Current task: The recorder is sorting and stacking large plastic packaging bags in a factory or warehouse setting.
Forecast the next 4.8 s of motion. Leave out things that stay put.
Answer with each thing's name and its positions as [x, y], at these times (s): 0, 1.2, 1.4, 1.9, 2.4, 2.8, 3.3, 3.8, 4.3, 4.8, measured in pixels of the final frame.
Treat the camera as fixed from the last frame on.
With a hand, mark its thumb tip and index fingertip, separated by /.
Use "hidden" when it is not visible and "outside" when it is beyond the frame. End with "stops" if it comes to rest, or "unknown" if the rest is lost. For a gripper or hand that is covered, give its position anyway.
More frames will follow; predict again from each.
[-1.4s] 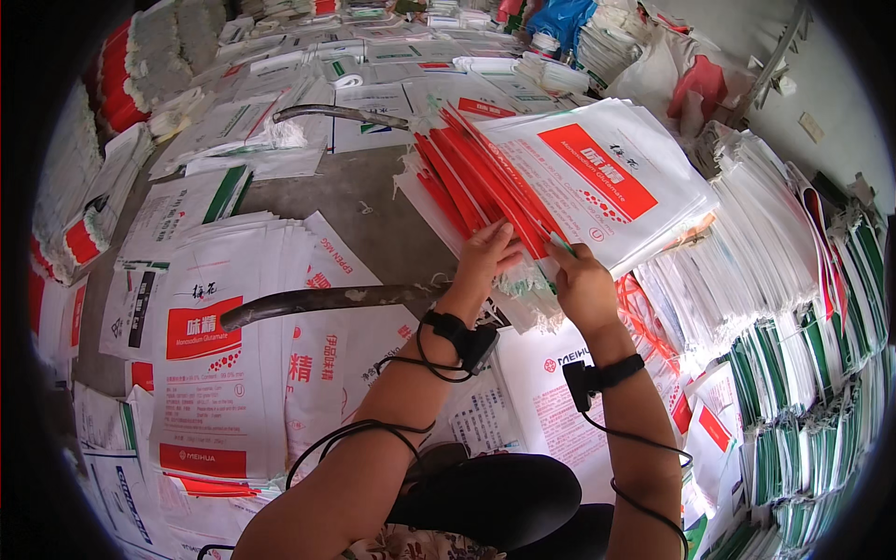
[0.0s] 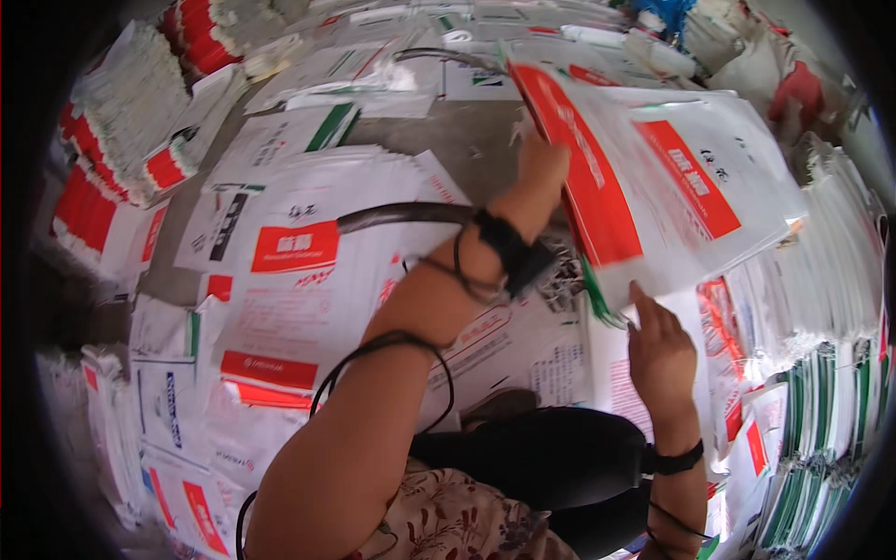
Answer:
first batch of red-and-white MSG bags: [665, 182] [296, 270] [313, 273] [305, 264] stops
single red-and-white MSG bag: hidden [689, 157] [689, 157] [689, 157] [689, 157] [689, 157] [692, 148] [692, 147] [685, 144] [683, 135]
left hand: [564, 146]/[552, 125] [278, 370]/[270, 365] [281, 368]/[268, 359] [448, 326]/[455, 315] [629, 208]/[630, 184] [623, 224]/[625, 193] [623, 224]/[629, 195] [622, 223]/[632, 196] [621, 225]/[626, 196] [626, 225]/[634, 197]
right hand: [639, 328]/[638, 286] [614, 358]/[610, 337] [621, 359]/[617, 340] [639, 351]/[636, 336] [656, 224]/[668, 200] [646, 197]/[652, 174] [655, 198]/[647, 172] [647, 205]/[647, 169] [634, 197]/[645, 169] [676, 192]/[675, 178]

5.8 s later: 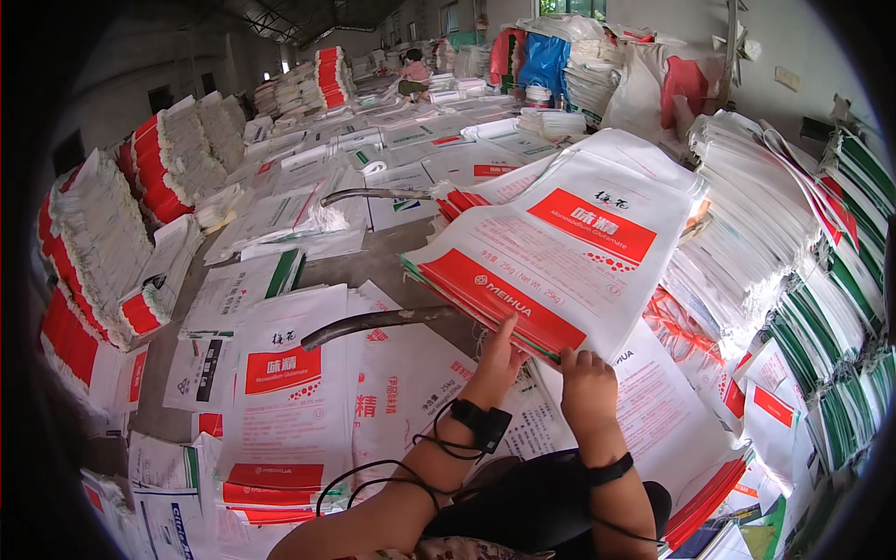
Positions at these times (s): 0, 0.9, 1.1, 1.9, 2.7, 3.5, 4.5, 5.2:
single red-and-white MSG bag: [567, 252] [563, 254] [561, 251] [552, 255] [546, 264] [549, 262] [564, 247] [599, 285]
second batch of red-and-white MSG bags: hidden hidden hidden hidden hidden hidden [522, 293] [481, 252]
left hand: [517, 316]/[521, 307] [524, 350]/[533, 340] [528, 353]/[536, 344] [502, 341]/[512, 328] [513, 346]/[519, 332] [515, 351]/[513, 325] [513, 351]/[511, 327] [508, 349]/[514, 339]
right hand: [572, 372]/[573, 359] [541, 380]/[548, 356] [539, 378]/[545, 354] [542, 370]/[552, 343] [564, 347]/[565, 342] [571, 358]/[571, 330] [643, 349]/[629, 336] [665, 416]/[654, 398]

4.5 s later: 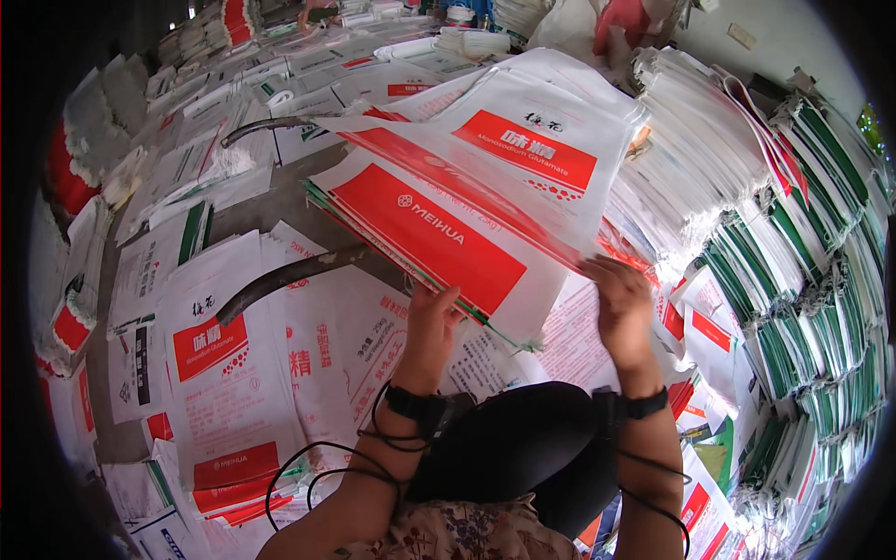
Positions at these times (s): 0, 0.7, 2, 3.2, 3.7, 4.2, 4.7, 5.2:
single red-and-white MSG bag: [504, 168] [546, 208] [637, 304] [660, 371] [614, 348] stops
second batch of red-and-white MSG bags: [448, 217] [402, 176] [481, 185] stops
left hand: [454, 287]/[447, 259] [447, 285]/[451, 272] [568, 351]/[567, 334] [557, 369]/[550, 388] [512, 349]/[507, 358] [497, 347]/[498, 356] stops
right hand: [603, 282]/[587, 268] [623, 348]/[610, 330] [704, 426]/[704, 417] [729, 461]/[720, 462] [679, 444]/[679, 436] [652, 427]/[656, 431] [652, 432]/[655, 440] [655, 433]/[658, 439]

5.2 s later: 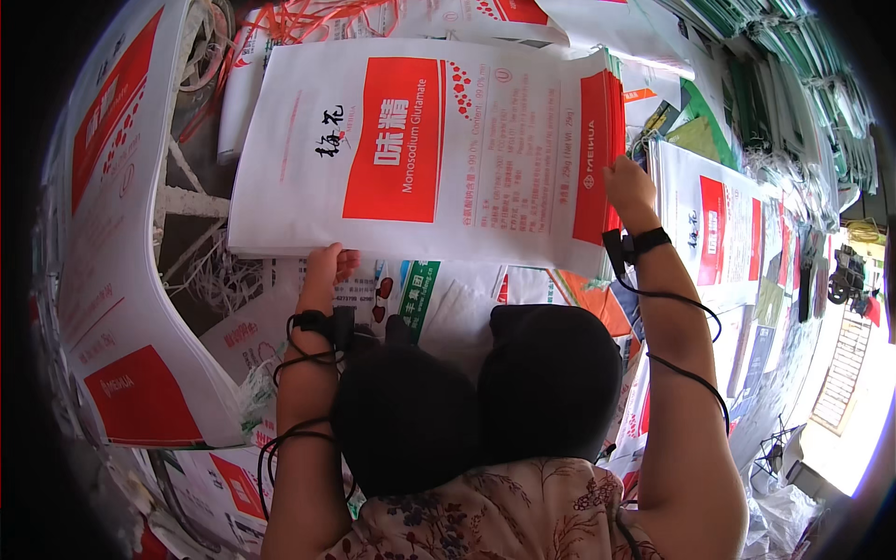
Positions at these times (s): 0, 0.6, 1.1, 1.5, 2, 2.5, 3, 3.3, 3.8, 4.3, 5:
single red-and-white MSG bag: [427, 151] [431, 146] [357, 234] stops
second batch of red-and-white MSG bags: [112, 210] [112, 210] [112, 210] [112, 210] [117, 209] [78, 212] [105, 207] [112, 208] [65, 200] [107, 215] [104, 176]
bunch of white bags with red Made in China bands: hidden hidden hidden hidden hidden [174, 259] [171, 256] [169, 255] [166, 253] [149, 210] [131, 139]
left hand: [336, 243]/[349, 248] [345, 242]/[359, 247] [296, 283]/[302, 272] [203, 416]/[200, 384] [201, 401]/[197, 362] [194, 408]/[193, 366] [189, 414]/[188, 372] [194, 400]/[189, 372] [196, 405]/[193, 372] [210, 423]/[184, 395] [85, 411]/[67, 396]
right hand: [606, 168]/[617, 170] [603, 166]/[618, 168] [560, 119]/[559, 104] [222, 418]/[185, 398] [206, 397]/[181, 380] [146, 426]/[126, 449] [201, 401]/[172, 396] [210, 409]/[175, 397] [112, 409]/[85, 433] [211, 386]/[183, 391] [221, 458]/[187, 463]

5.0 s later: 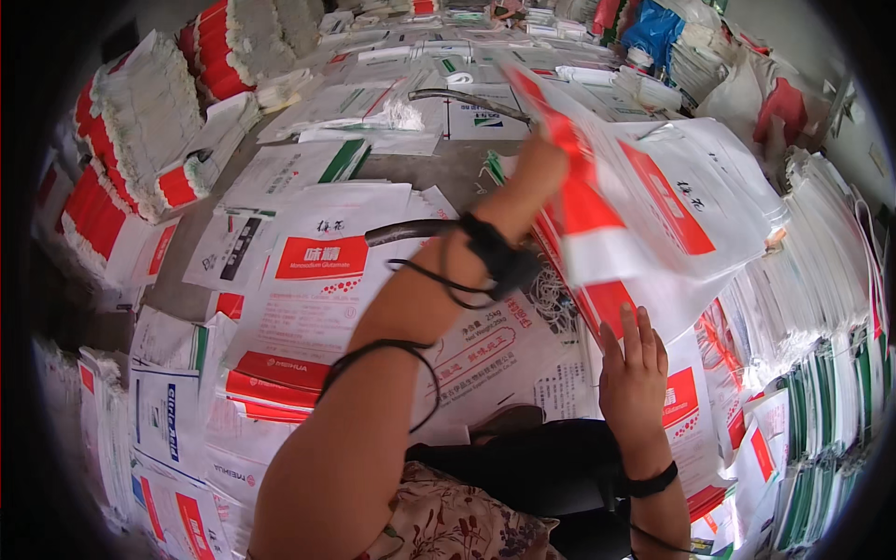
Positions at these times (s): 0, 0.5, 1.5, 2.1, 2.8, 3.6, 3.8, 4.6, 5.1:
second batch of red-and-white MSG bags: [644, 203] [406, 186] [297, 296] [334, 301] [328, 301] [334, 298] [335, 298] [341, 296] [345, 293]
left hand: [553, 168]/[563, 149] [255, 239]/[246, 227] [320, 363]/[319, 364] [305, 380]/[301, 376] [303, 382]/[281, 379] [297, 369]/[301, 370] [295, 368]/[302, 371] [286, 387]/[278, 375] [284, 393]/[272, 382]
right hand: [621, 359]/[615, 328] [618, 377]/[617, 344] stops

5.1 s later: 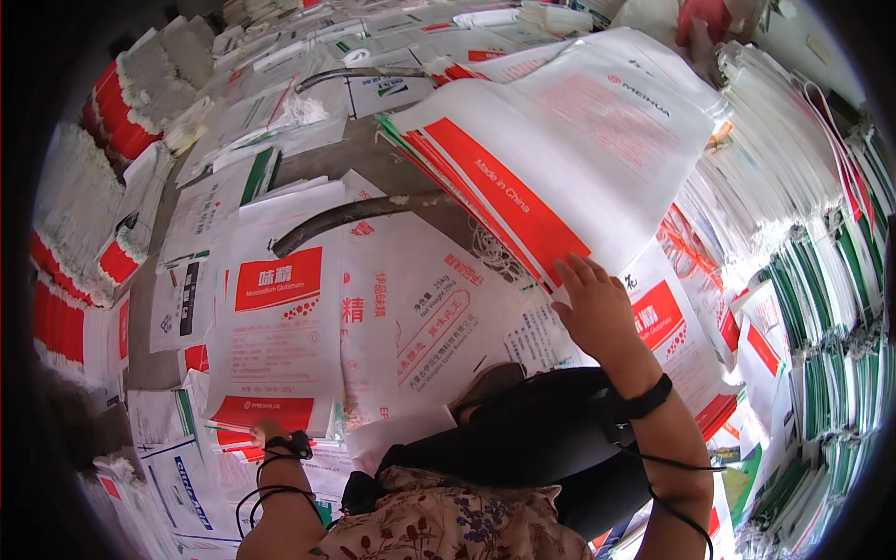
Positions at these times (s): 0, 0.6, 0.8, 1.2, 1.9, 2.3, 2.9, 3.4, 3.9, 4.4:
bunch of white bags with red Made in China bands: [574, 154] [565, 151] [562, 152] [559, 153] [567, 145] [563, 145] [558, 158] [563, 147] [565, 149] [557, 146]
left hand: [261, 430]/[248, 424] [516, 276]/[520, 267] [534, 263]/[540, 255] [538, 262]/[537, 243] [549, 259]/[545, 236] [543, 262]/[543, 242] [533, 261]/[540, 247] [538, 264]/[539, 245] [547, 260]/[547, 240] [551, 256]/[545, 238]
right hand: [557, 301]/[556, 260] [567, 287]/[569, 253] [577, 280]/[568, 247] [622, 247]/[609, 215] [592, 265]/[589, 254] [581, 283]/[575, 255] [639, 244]/[616, 203] [584, 273]/[580, 250] [605, 271]/[591, 245] [622, 246]/[607, 223]

